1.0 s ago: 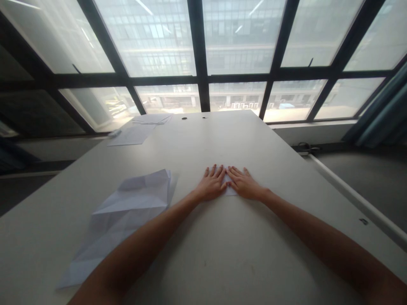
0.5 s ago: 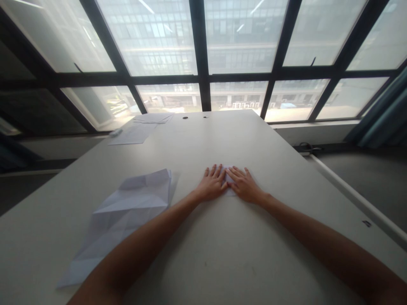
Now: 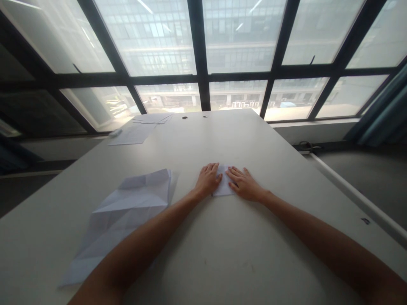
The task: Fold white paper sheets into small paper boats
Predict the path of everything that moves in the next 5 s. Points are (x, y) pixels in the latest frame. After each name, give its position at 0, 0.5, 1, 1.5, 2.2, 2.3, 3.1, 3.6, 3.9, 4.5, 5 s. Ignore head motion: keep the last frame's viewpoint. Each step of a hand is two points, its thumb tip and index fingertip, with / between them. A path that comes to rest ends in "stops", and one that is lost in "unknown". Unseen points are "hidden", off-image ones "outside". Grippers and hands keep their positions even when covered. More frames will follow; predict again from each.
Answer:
small folded white paper: (226, 180) (225, 180) (225, 180) (223, 179) (236, 178) (236, 176) (232, 180) stops
left hand: (221, 174)/(219, 163) (220, 174)/(219, 160) (217, 169)/(214, 152) (213, 160)/(208, 149) (232, 189)/(238, 172) (233, 186)/(234, 174) (233, 186)/(231, 172) (231, 183)/(229, 170) (228, 181)/(225, 167) (226, 178)/(224, 165) (228, 178)/(228, 170)
right hand: (230, 183)/(226, 171) (230, 183)/(225, 171) (230, 183)/(225, 172) (229, 178)/(225, 175) (238, 166)/(237, 160) (238, 168)/(238, 162) (238, 174)/(235, 162) (233, 176)/(233, 166) (236, 173)/(240, 162) (239, 167)/(235, 167) (236, 171)/(231, 166)

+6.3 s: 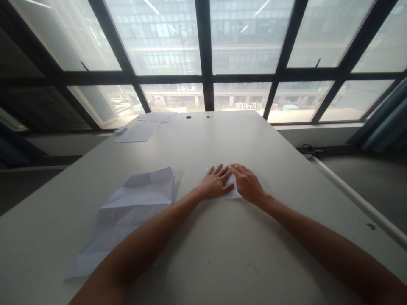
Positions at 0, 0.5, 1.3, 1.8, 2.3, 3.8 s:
small folded white paper: (232, 184) (224, 184) (229, 182) (231, 185) (233, 185) (238, 179)
left hand: (234, 185)/(234, 169) (219, 172)/(218, 163) (231, 175)/(233, 170) (230, 179)/(232, 174) (233, 183)/(233, 171) (232, 193)/(239, 180)
right hand: (238, 177)/(229, 167) (229, 187)/(226, 175) (233, 181)/(229, 171) (234, 181)/(233, 179) (234, 178)/(235, 169) (245, 175)/(237, 172)

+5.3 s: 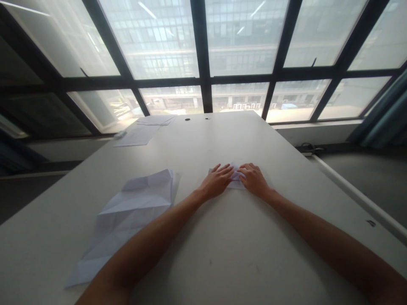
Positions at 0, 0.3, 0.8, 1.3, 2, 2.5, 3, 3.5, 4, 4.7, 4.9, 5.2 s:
small folded white paper: (235, 176) (232, 169) (231, 173) (230, 175) (231, 176) (231, 172) stops
left hand: (230, 179)/(236, 171) (233, 183)/(237, 172) (233, 183)/(229, 169) (221, 174)/(217, 165) (222, 174)/(220, 169) (222, 170)/(220, 168) (221, 171)/(223, 172) (218, 171)/(220, 167) (231, 181)/(233, 169) (225, 178)/(220, 167) (223, 177)/(214, 167) (222, 173)/(216, 167)
right hand: (241, 175)/(236, 171) (233, 179)/(228, 169) (230, 183)/(231, 170) (239, 176)/(239, 167) (239, 178)/(239, 169) (244, 170)/(242, 168) (245, 171)/(242, 171) (244, 170)/(242, 169) (232, 177)/(229, 167) (232, 183)/(236, 170) (236, 178)/(240, 170) (243, 172)/(241, 170)

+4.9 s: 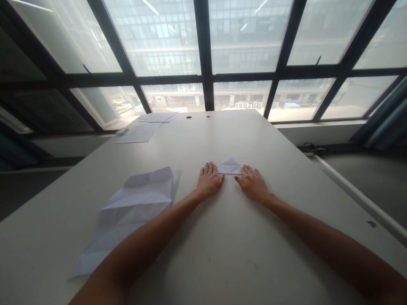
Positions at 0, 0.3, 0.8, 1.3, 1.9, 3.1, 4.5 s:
small folded white paper: (230, 168) (231, 167) (232, 166) (232, 154) (248, 158) stops
left hand: (223, 175)/(215, 165) (222, 171)/(216, 165) (222, 172)/(220, 166) (223, 164)/(217, 164) (227, 167)/(222, 163) (227, 168)/(229, 168) (231, 169)/(229, 172)
right hand: (236, 177)/(240, 168) (243, 171)/(241, 169) (245, 172)/(240, 162) (242, 165)/(243, 169) (242, 165)/(245, 162) (242, 165)/(245, 163) (239, 168)/(240, 167)

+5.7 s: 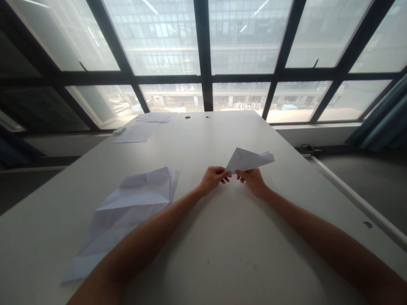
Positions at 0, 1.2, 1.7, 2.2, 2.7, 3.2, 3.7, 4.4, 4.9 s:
right hand: (236, 171)/(237, 173) (267, 170)/(262, 165) (267, 166)/(268, 166) (260, 171)/(259, 168) (260, 171)/(258, 170) (268, 164)/(271, 160) (261, 169)/(261, 161) (263, 166)/(262, 163) (262, 166)/(263, 175)

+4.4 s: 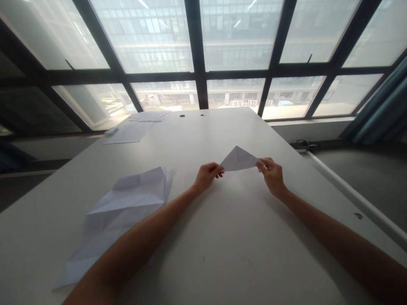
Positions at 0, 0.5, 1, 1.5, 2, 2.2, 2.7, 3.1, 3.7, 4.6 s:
small folded white paper: (238, 160) (238, 160) (234, 169) (231, 174) (233, 165) (235, 161) (235, 159) (233, 171) (232, 171) (234, 164)
left hand: (224, 167)/(223, 173) (223, 165)/(222, 171) (218, 164)/(218, 161) (224, 172)/(223, 162) (222, 169)/(220, 164) (222, 168)/(222, 163) (220, 165)/(220, 166) (218, 174)/(221, 169) (220, 179)/(228, 170) (228, 173)/(225, 161)
right hand: (257, 163)/(256, 160) (257, 163)/(258, 171) (253, 167)/(255, 173) (248, 171)/(250, 178) (250, 162)/(251, 172) (253, 160)/(252, 169) (253, 162)/(253, 169) (252, 169)/(253, 175) (243, 178)/(245, 171) (240, 167)/(241, 155)

